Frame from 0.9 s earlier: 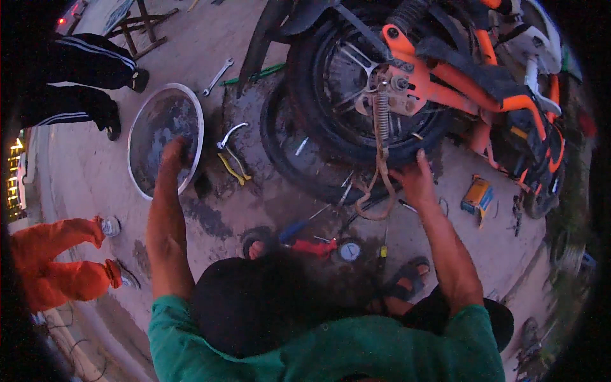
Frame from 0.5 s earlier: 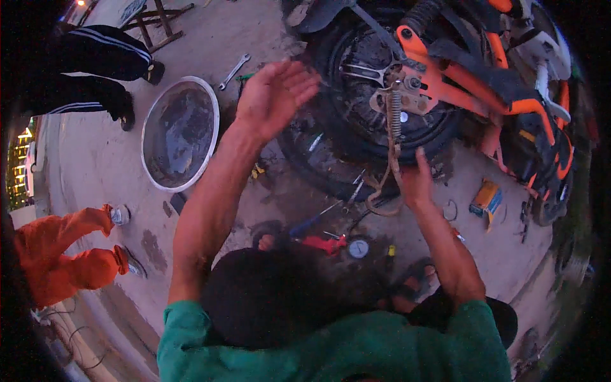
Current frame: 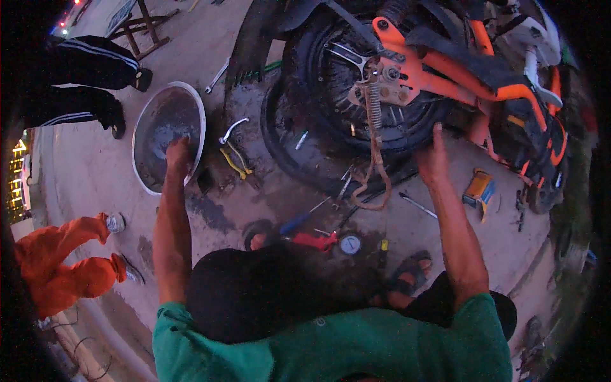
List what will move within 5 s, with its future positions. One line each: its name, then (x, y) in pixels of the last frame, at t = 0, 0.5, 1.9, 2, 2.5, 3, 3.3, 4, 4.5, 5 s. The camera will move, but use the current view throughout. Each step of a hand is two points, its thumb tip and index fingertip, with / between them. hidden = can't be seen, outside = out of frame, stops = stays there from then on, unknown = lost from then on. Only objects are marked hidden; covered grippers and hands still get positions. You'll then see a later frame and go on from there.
green air hose: (262, 70) (262, 70) (262, 70) (262, 70) (262, 70) (262, 70) (262, 70) (262, 70) (283, 63) (282, 61)
left hand: (186, 140)/(188, 141) (251, 87)/(268, 89) (255, 80)/(273, 83) unknown
right hand: (436, 125)/(422, 119) (383, 154)/(371, 153) (406, 150)/(394, 144) (425, 137)/(411, 131) (394, 161)/(379, 152) (396, 151)/(383, 147) (417, 138)/(399, 135) (385, 174)/(382, 176) (413, 205)/(413, 204) (410, 211)/(411, 202)

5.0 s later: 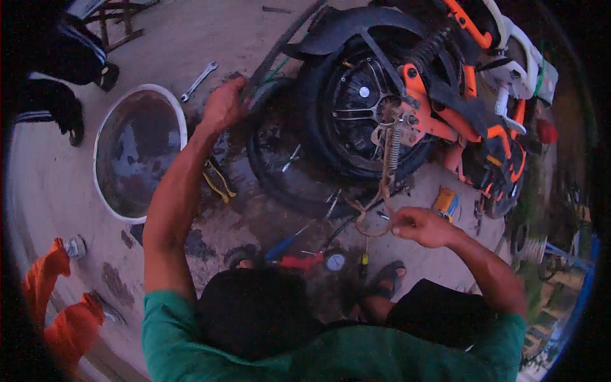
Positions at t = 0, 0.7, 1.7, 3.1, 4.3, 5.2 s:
green air hose: (270, 74) (227, 177) (236, 115) (215, 108) (230, 98) (233, 83)
left hand: (246, 98)/(242, 92) (214, 177)/(212, 169) (304, 110)/(312, 118) (300, 115)/(299, 107) (304, 112)/(299, 105) (307, 115)/(303, 106)
right hand: (397, 232)/(395, 223) (261, 166)/(258, 174) (296, 197)/(286, 185) (338, 96)/(332, 88) (333, 98)/(332, 95) (332, 99)/(328, 95)

